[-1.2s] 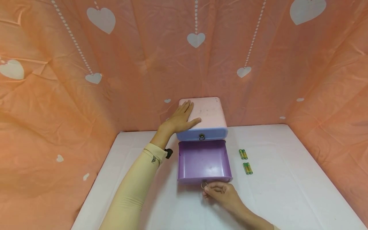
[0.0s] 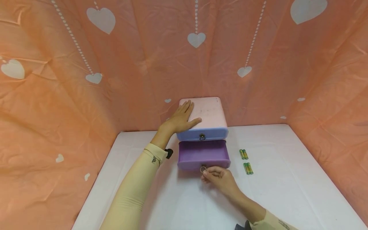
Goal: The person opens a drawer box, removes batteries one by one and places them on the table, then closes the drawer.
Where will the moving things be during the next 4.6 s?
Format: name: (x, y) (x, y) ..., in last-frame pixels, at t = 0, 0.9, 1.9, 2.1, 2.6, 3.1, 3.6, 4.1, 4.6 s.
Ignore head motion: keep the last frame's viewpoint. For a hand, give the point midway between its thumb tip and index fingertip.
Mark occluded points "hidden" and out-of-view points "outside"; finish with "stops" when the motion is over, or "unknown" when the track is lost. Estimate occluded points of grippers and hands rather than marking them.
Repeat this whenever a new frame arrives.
purple plastic drawer: (204, 156) (203, 151) (202, 147) stops
right hand: (202, 174) (200, 162) (199, 154) (199, 153) (199, 151) stops

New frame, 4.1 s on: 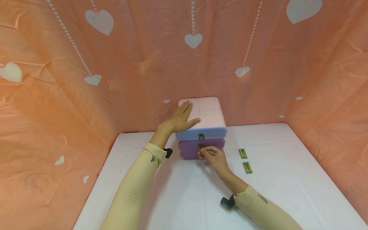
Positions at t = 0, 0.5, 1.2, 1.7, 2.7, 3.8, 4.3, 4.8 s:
right hand: (199, 151) (199, 150) (199, 151) (201, 155) (202, 160) stops

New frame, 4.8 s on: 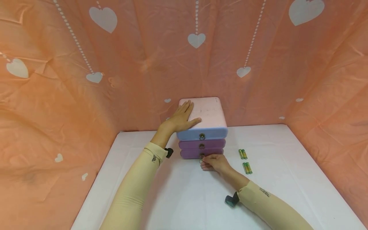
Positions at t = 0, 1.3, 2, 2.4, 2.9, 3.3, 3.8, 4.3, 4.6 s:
purple plastic drawer: (202, 154) (202, 155) (202, 157) (201, 158) (202, 160) (202, 161) (202, 165) (203, 167) (203, 168)
right hand: (200, 160) (201, 162) (200, 166) (200, 169) (200, 172) (201, 175) (201, 182) (203, 187) (203, 190)

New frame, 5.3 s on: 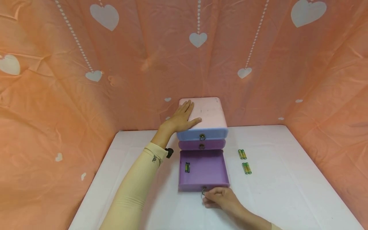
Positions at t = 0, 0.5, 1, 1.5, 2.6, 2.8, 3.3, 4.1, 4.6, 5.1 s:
right hand: (203, 197) (203, 198) (204, 198) (205, 199) (202, 199) (201, 197) (200, 191) (199, 174) (196, 170) (191, 169)

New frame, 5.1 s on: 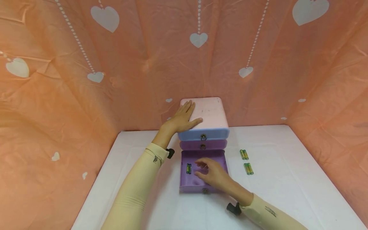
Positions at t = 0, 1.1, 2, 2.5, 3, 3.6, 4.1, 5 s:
green and yellow battery: (190, 169) (190, 169) (191, 167) (191, 167) (192, 167) (191, 166) (193, 163) (203, 164)
right hand: (193, 169) (187, 169) (188, 169) (188, 170) (189, 170) (188, 167) (190, 165) (200, 167)

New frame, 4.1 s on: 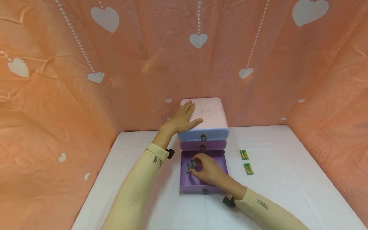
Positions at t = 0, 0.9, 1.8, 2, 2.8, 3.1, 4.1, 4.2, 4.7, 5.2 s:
green and yellow battery: (191, 165) (202, 165) (219, 167) (223, 169) (234, 172) (240, 174) (252, 182) (252, 182) (252, 184) (252, 185)
right hand: (189, 167) (199, 168) (216, 169) (220, 170) (232, 173) (237, 175) (249, 185) stops

